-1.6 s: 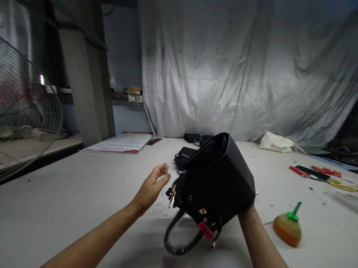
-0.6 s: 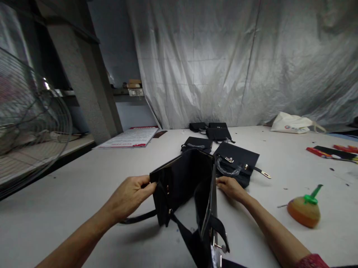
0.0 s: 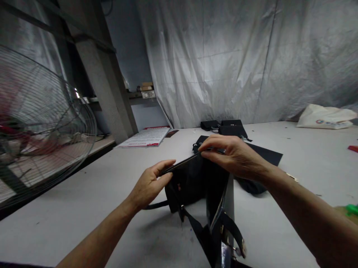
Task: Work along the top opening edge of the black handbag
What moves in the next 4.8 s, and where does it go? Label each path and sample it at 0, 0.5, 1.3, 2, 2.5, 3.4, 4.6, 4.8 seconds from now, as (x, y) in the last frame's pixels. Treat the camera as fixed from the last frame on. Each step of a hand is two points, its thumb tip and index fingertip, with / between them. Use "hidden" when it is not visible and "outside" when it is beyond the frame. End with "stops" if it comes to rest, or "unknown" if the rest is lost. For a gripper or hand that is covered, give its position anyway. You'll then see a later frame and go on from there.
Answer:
left hand: (171, 173)/(175, 162) (173, 172)/(178, 165) (175, 167)/(176, 169) (175, 168)/(176, 170) (177, 169)/(178, 171) (191, 165)/(195, 167) (199, 163)/(201, 163) (200, 163)/(205, 160)
right hand: (205, 154)/(200, 153) (181, 172)/(183, 170) (182, 166)/(186, 168) (193, 161)/(196, 163) (194, 160)/(197, 164) (201, 158)/(204, 159) (209, 154)/(211, 157) (208, 153)/(211, 157)

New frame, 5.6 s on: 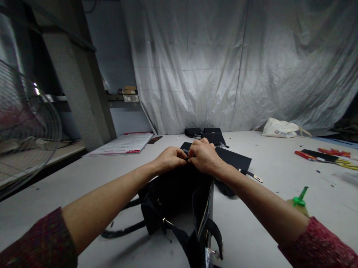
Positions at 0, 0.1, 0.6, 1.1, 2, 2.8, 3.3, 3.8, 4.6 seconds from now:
black handbag with gold hardware: (180, 198) (178, 201) (177, 203) (176, 203) (174, 203) (182, 187) (182, 192) stops
left hand: (188, 165)/(188, 163) (185, 166)/(186, 164) (182, 166)/(184, 163) (181, 165)/(184, 161) (181, 165)/(185, 162) (155, 161)/(155, 159) (183, 171)/(191, 167) (190, 160)/(188, 160) (191, 158)/(189, 159)
right hand: (191, 158)/(191, 158) (195, 155)/(194, 153) (188, 161)/(189, 159) (188, 158)/(187, 160) (189, 159)/(188, 161) (194, 155)/(196, 149) (205, 178)/(205, 165) (210, 169)/(208, 166) (207, 162)/(204, 162)

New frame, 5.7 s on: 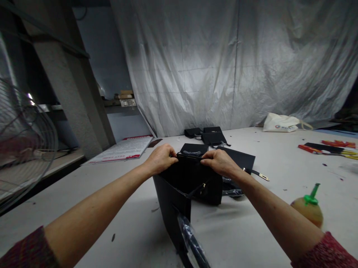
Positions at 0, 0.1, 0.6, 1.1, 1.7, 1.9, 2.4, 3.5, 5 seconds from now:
black handbag with gold hardware: (185, 190) (185, 191) (185, 192) (187, 193) (188, 193) (194, 193) (199, 197) (200, 199) (199, 201)
left hand: (177, 159)/(176, 159) (178, 158)/(176, 160) (176, 156)/(174, 159) (175, 156)/(174, 158) (177, 158)/(176, 158) (170, 170)/(170, 156) (171, 165)/(175, 160) (174, 160)/(174, 162) (177, 161)/(175, 164)
right hand: (203, 161)/(201, 162) (203, 161)/(201, 163) (203, 161)/(201, 163) (197, 161)/(198, 161) (184, 158)/(185, 159) (188, 160)/(190, 163) (193, 161)/(193, 164) (191, 162)/(192, 165) (179, 160)/(183, 162)

